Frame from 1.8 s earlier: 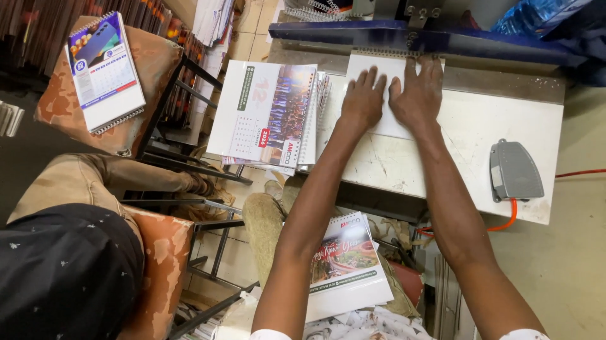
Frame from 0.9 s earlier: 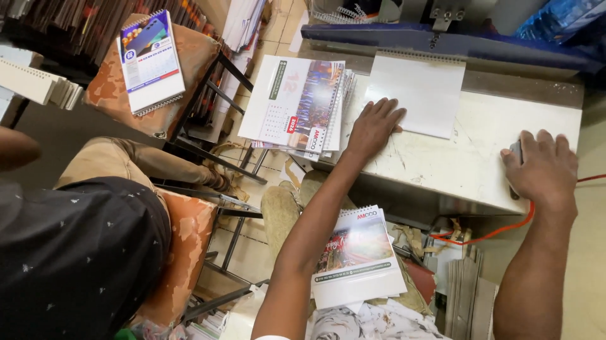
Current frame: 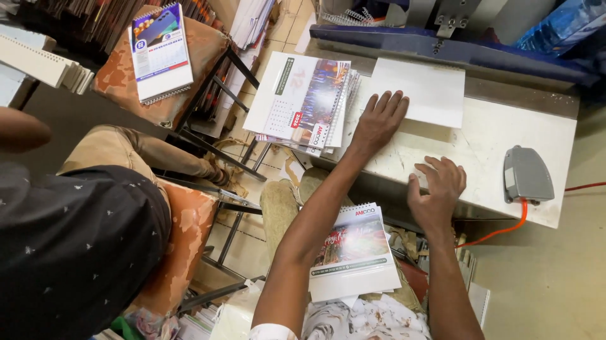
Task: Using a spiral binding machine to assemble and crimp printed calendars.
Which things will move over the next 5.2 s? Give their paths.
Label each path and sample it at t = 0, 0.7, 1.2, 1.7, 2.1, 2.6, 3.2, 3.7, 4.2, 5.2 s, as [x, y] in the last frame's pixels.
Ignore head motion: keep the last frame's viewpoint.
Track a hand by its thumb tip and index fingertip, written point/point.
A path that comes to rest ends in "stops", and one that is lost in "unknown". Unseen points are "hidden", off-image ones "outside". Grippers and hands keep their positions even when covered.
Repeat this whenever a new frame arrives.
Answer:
spiral-bound desk calendar: [418, 93] [424, 247] [340, 236] [346, 239] stops
spiral-bound desk calendar: [298, 100] [298, 100] [298, 100] [321, 130] [332, 131] [435, 165] [425, 110] [426, 100] stops
left hand: [401, 110]/[407, 100] [390, 231]/[391, 253] [323, 160]/[321, 157] [342, 183]/[342, 180] [337, 176]/[333, 182] [392, 118]/[410, 120] [411, 103]/[415, 94] [410, 87]/[415, 76] [422, 76]/[418, 60] [410, 130]/[412, 115]
right hand: [413, 175]/[416, 169] [444, 232]/[443, 214] [372, 245]/[395, 256] [366, 194]/[368, 170] [379, 137]/[383, 141] [482, 125]/[487, 125] [455, 74]/[453, 88] [445, 80]/[452, 75] [435, 79]/[447, 66] [427, 86]/[445, 70]

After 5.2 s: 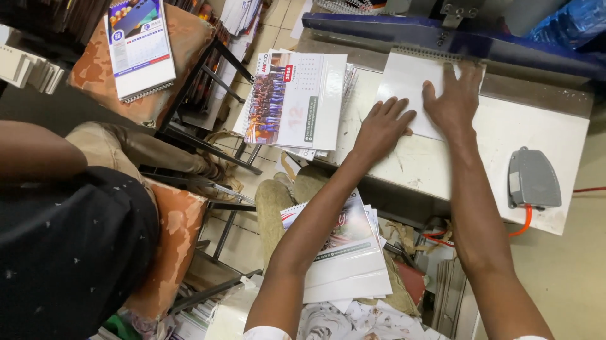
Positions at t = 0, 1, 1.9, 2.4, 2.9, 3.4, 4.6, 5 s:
spiral-bound desk calendar: [428, 96] [427, 96] [441, 108] [429, 235] [336, 242] [349, 242] stops
spiral-bound desk calendar: [296, 100] [296, 100] [296, 100] [296, 100] [296, 100] [309, 106] [453, 157] [446, 158]
left hand: [408, 129]/[411, 114] [396, 139]/[414, 126] [429, 99]/[408, 90] [374, 203]/[377, 219] [320, 172]/[308, 151] [310, 151]/[305, 135] [407, 135]/[422, 136] [419, 118]/[435, 123]
right hand: [427, 82]/[448, 64] [511, 160]/[525, 144] [452, 162]/[483, 129] [483, 189]/[469, 178] [377, 249]/[403, 265] [367, 234]/[363, 212] [457, 144]/[467, 139] [485, 126]/[490, 128]

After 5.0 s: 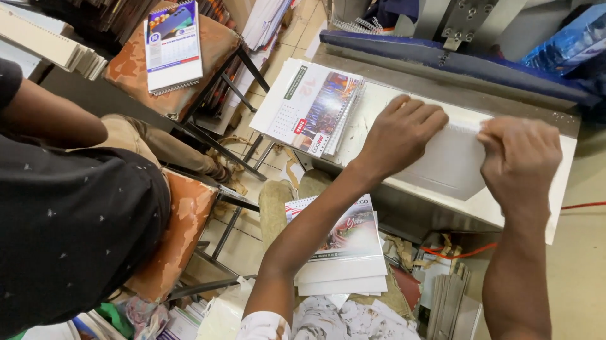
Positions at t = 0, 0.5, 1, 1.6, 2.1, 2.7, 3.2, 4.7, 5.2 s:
spiral-bound desk calendar: [445, 156] [431, 122] [433, 109] stops
left hand: [422, 118]/[436, 122] [412, 117]/[418, 106] [426, 92]/[428, 77] [430, 89]/[428, 71] [430, 88]/[426, 69] [430, 82]/[423, 67] [429, 87]/[410, 64] [412, 138]/[415, 124] [412, 137]/[414, 123]
right hand: [479, 127]/[485, 130] [459, 88]/[450, 95] [460, 77]/[452, 84] [448, 92]/[460, 83] [446, 92]/[459, 81] [446, 92]/[461, 81] [445, 89]/[459, 78] [529, 172]/[533, 162] [501, 168]/[525, 161]

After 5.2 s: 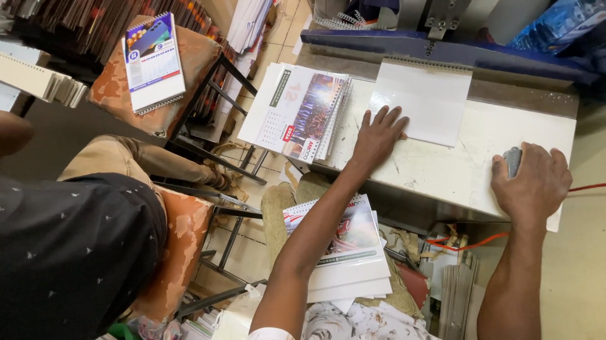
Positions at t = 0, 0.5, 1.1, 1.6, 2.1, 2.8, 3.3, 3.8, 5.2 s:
spiral-bound desk calendar: [421, 102] [419, 100] [417, 95] [433, 169] [368, 249] [338, 245] stops
spiral-bound desk calendar: [295, 111] [295, 111] [295, 111] [295, 111] [295, 111] [291, 132] [424, 151] [429, 146] [413, 101]
left hand: [404, 134]/[404, 119] [407, 134]/[413, 114] [404, 112]/[408, 106] [375, 132]/[362, 151] [307, 212]/[315, 213] [296, 173]/[309, 163] [390, 139]/[398, 129] [398, 112]/[405, 117] [404, 86]/[399, 59]
right hand: [498, 159]/[523, 149] [410, 166]/[428, 140] [426, 192]/[422, 185] [463, 188]/[524, 156] [404, 227]/[406, 221] [370, 204]/[377, 176] [462, 145]/[469, 144] [471, 122]/[475, 128] [424, 86]/[432, 66]

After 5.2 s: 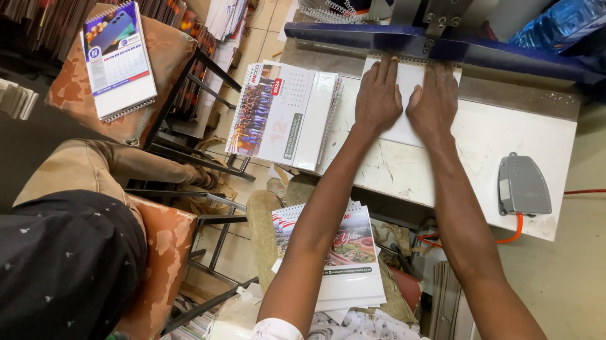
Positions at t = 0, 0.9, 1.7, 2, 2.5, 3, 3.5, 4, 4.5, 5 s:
spiral-bound desk calendar: [407, 100] [408, 99] [403, 101] [404, 103] [402, 102] [404, 102] [413, 133] [406, 298] [338, 270] [357, 284]
stack of Happy New Year calendars: [339, 263] [339, 263] [339, 263] [339, 263] [339, 263] [339, 263] [339, 263] [339, 263] [327, 267] [348, 277]
left hand: [398, 86]/[394, 57] [398, 78]/[391, 56] [392, 137]/[395, 105] [393, 141]/[397, 121] [381, 132]/[395, 117] [386, 135]/[395, 121] [381, 98]/[372, 104] [358, 272]/[368, 284] [290, 250]/[270, 237] [325, 292]/[297, 246]
right hand: [420, 87]/[429, 66] [413, 86]/[427, 66] [410, 90]/[418, 66] [402, 144]/[409, 122] [486, 162]/[516, 151] [441, 180]/[430, 185] [431, 171]/[469, 143] [448, 268]/[417, 247] [355, 265]/[369, 230] [382, 264]/[377, 263]

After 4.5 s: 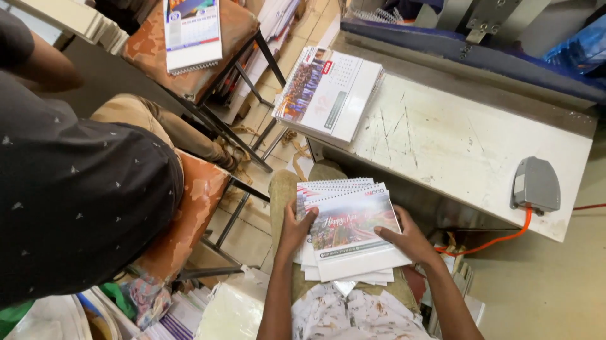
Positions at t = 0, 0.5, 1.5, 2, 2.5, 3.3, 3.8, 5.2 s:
spiral-bound desk calendar: [358, 234] [375, 247] hidden hidden hidden hidden hidden hidden
spiral-bound desk calendar: [329, 93] [329, 93] [329, 93] [329, 93] [329, 89] [460, 126] [438, 151] [426, 98]
stack of Happy New Year calendars: [345, 236] [365, 248] hidden hidden hidden hidden hidden hidden
left hand: [318, 208]/[296, 199] [351, 239]/[326, 203] [322, 194]/[322, 187] [286, 120]/[270, 114] [289, 118]/[280, 120] [435, 198]/[439, 211] [416, 144]/[420, 140] [436, 96]/[437, 83]
right hand: [376, 231]/[390, 207] [397, 242]/[391, 242] unknown

